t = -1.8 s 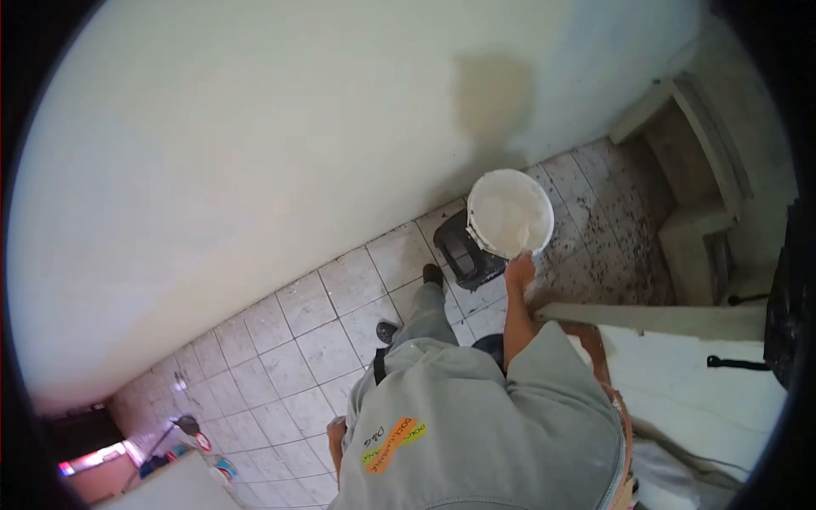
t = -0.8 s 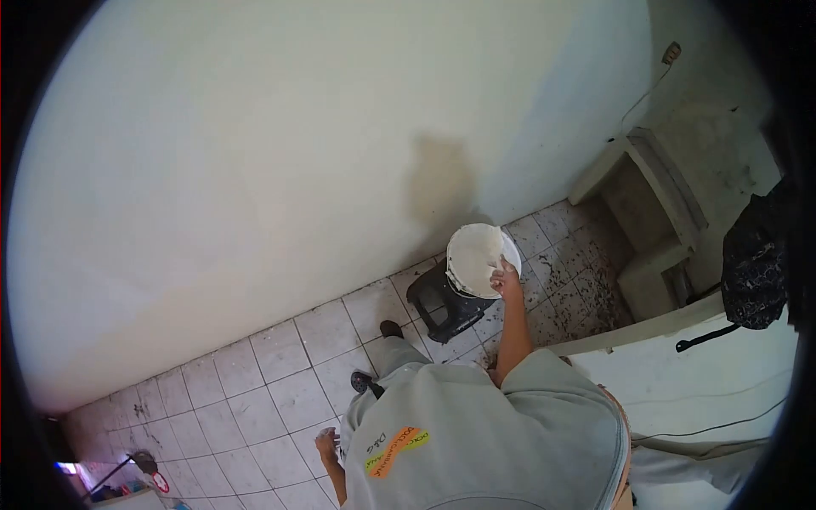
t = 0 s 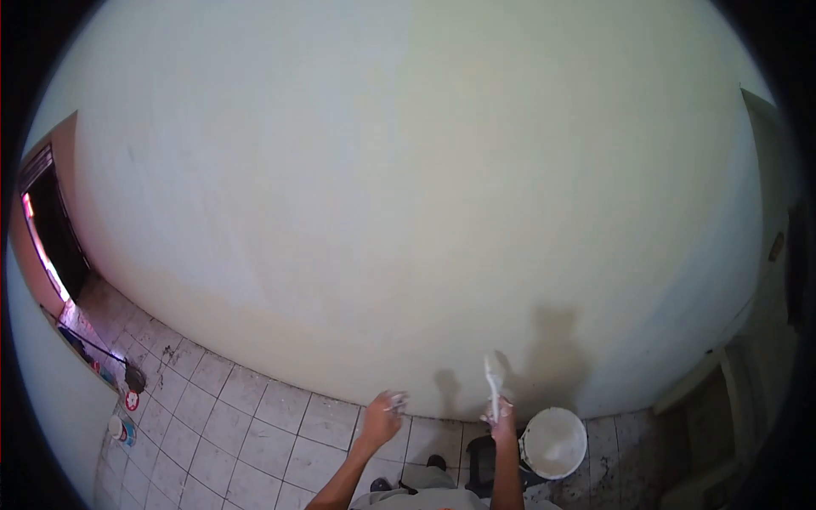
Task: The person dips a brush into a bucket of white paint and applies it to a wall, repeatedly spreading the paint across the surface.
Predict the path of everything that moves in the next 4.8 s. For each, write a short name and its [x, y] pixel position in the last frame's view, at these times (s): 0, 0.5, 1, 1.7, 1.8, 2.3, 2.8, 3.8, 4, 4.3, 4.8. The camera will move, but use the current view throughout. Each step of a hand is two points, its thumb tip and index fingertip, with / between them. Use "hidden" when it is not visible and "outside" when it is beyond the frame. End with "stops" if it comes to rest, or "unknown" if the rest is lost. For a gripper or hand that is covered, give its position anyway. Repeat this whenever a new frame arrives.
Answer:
white paintbrush: [493, 379] [433, 333] [404, 233] [388, 199] [386, 196] [374, 171] [355, 151] [323, 120] [348, 251] [322, 136] [362, 270]
left hand: [400, 411]/[405, 399] [425, 346]/[441, 332] [396, 238]/[406, 226] outside outside [381, 178]/[387, 163] outside [311, 129]/[313, 116] [348, 255]/[350, 242] [329, 142]/[320, 124] [355, 282]/[363, 266]
right hand: [499, 396]/[491, 400] [447, 339]/[438, 349] [452, 277]/[444, 284] [487, 262]/[486, 260] [487, 263]/[486, 261] [478, 257]/[479, 257] [475, 260]/[476, 258] [473, 263]/[475, 263] [470, 265]/[474, 263] [471, 263]/[474, 261] [467, 260]/[470, 256]

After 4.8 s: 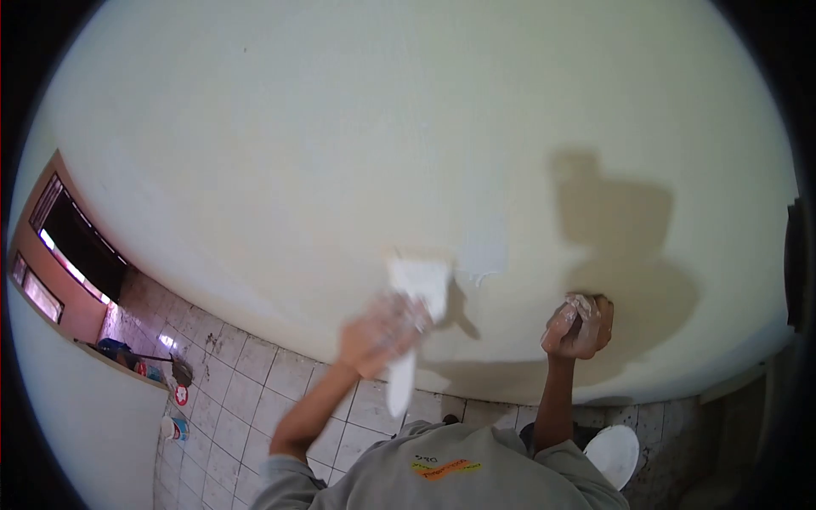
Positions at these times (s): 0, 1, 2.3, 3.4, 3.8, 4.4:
white paintbrush: [413, 312] [467, 367] [444, 427] [460, 374] [471, 335] [473, 379]
left hand: [404, 328]/[415, 310] [463, 375]/[475, 369] [438, 435]/[451, 422] [460, 369]/[465, 381] [470, 351]/[477, 365] [472, 379]/[475, 393]
right hand: [574, 307]/[577, 298] [571, 304]/[574, 296] [455, 444]/[453, 450] [544, 424]/[539, 424] [539, 413]/[534, 413] [559, 412]/[554, 412]

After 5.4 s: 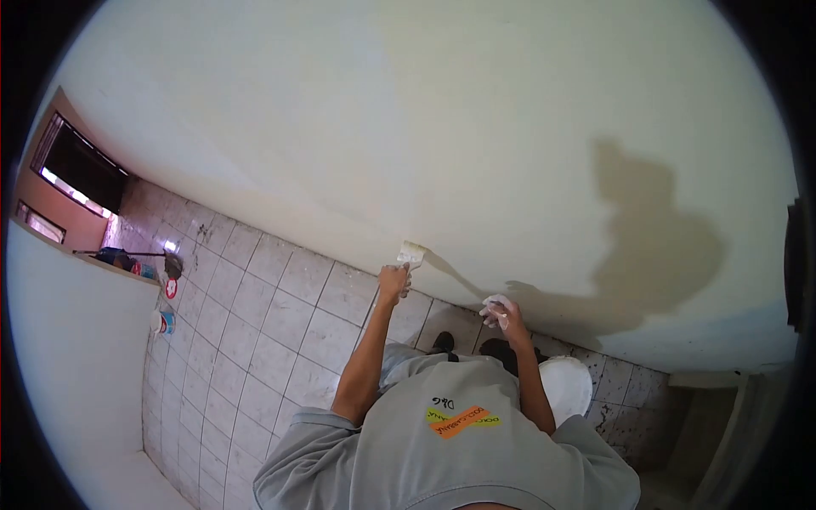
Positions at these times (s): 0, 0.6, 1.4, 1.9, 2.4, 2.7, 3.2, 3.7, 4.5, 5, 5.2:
white paintbrush: [408, 261] [381, 125] [385, 155] [400, 204] [372, 310] [378, 331] [450, 384] [548, 409] [540, 398] stops
left hand: [408, 260]/[407, 275] [375, 136]/[384, 162] [381, 164]/[389, 178] [388, 219]/[386, 232] [369, 313]/[372, 321] [376, 336]/[377, 341] [396, 352]/[400, 356] [412, 345]/[414, 347] [444, 365]/[437, 365] [467, 365]/[460, 365] [468, 367]/[461, 365]
right hand: [491, 306]/[487, 304] [479, 304]/[475, 304] [482, 324]/[479, 323] [424, 355]/[423, 352] [379, 358]/[378, 357] [371, 353]/[370, 353] [441, 400]/[438, 396] [549, 415]/[552, 418] [543, 397]/[544, 399] [542, 411]/[543, 413] [544, 409]/[543, 410]

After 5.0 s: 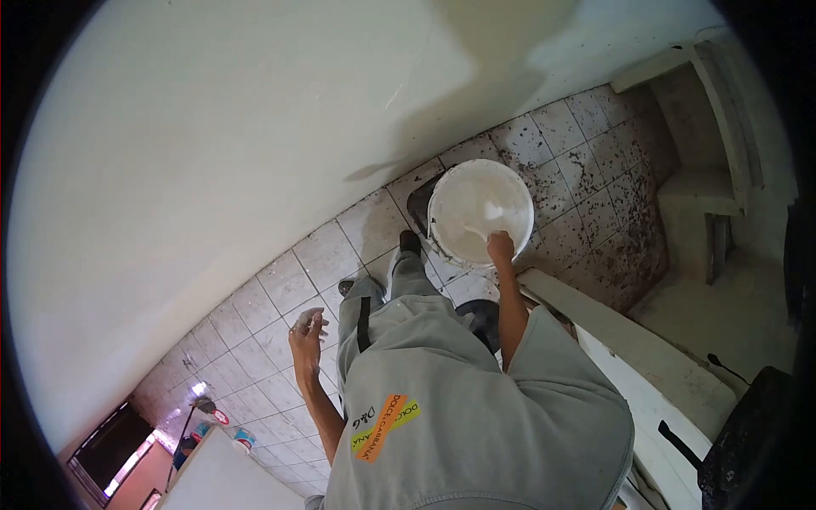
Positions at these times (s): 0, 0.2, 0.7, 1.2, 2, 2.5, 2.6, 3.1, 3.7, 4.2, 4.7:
white paintbrush: [477, 231] [478, 226] [483, 237] [485, 235] [515, 236] hidden hidden hidden [485, 234] [396, 283] [219, 360]
left hand: [319, 312]/[322, 310] [321, 311]/[323, 309] [325, 319]/[324, 316] [283, 353]/[287, 345] [274, 362]/[276, 361] [264, 375]/[261, 365] [269, 376]/[266, 367] [263, 381]/[261, 371] [257, 380]/[261, 380] [252, 409]/[252, 403] [236, 398]/[213, 396]
right hand: [486, 237]/[491, 236] [483, 235]/[486, 235] [490, 245]/[489, 245] [495, 244]/[483, 249] [503, 248]/[500, 245] [479, 224]/[484, 223] [475, 220]/[481, 220] [470, 218]/[476, 218] [491, 245]/[490, 242] [411, 301]/[397, 302] [233, 371]/[238, 366]

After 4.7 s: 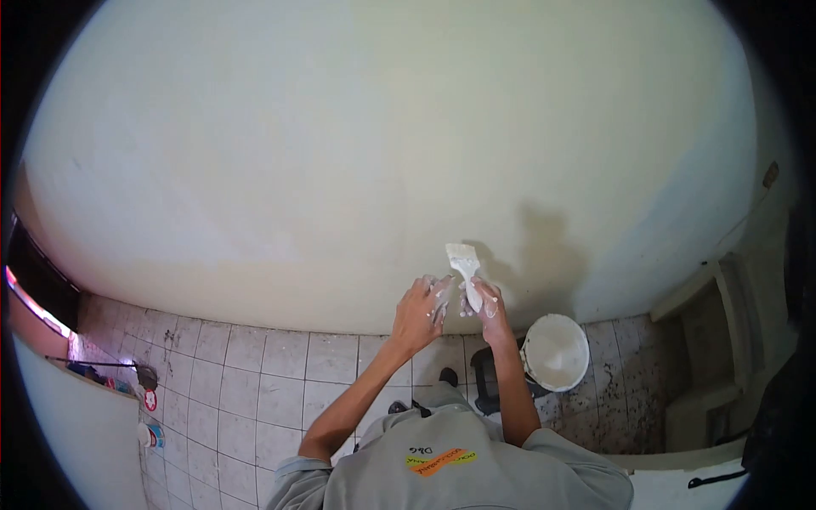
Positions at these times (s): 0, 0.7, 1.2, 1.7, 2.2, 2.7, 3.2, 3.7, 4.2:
white paintbrush: [467, 270] [427, 154] outside outside [365, 2] outside hidden hidden outside
left hand: [440, 307]/[450, 281] [426, 165]/[433, 151] outside unknown
right hand: [476, 280]/[464, 288] [463, 188]/[450, 203] [467, 146]/[466, 146] [465, 141]/[467, 141] [462, 141]/[466, 143] [463, 141]/[464, 139] [457, 134]/[458, 133] stops

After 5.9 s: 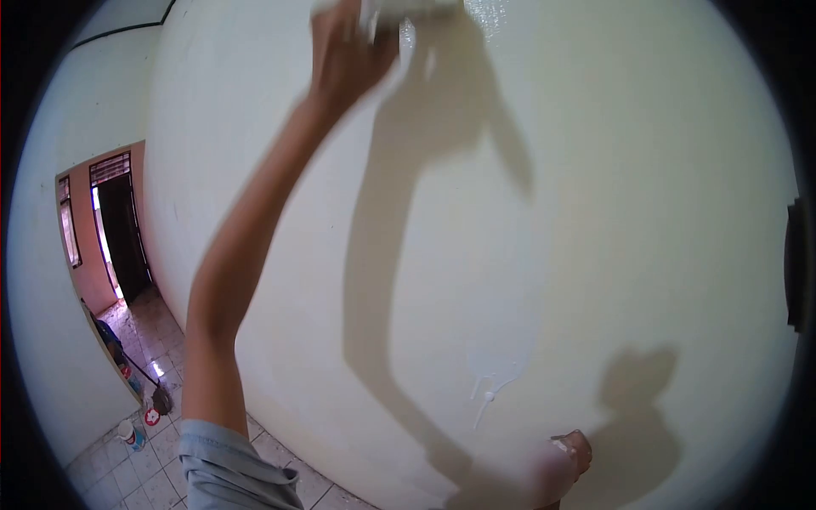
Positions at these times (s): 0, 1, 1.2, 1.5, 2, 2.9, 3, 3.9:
white paintbrush: [408, 10] [366, 347] [364, 390] [343, 365] [268, 143] hidden hidden [447, 446]
left hand: [385, 27]/[389, 8] [313, 35]/[327, 27] [355, 395]/[365, 385] [329, 367]/[348, 371] [268, 131]/[278, 130] [334, 136]/[336, 123] [420, 133]/[429, 117] [446, 452]/[450, 442]
right hand: [552, 454]/[557, 449] [542, 427]/[550, 427] [542, 426]/[548, 427] [539, 426]/[545, 428] [538, 426]/[545, 428] [540, 422]/[548, 422] [541, 423]/[550, 423] [553, 427]/[554, 426]

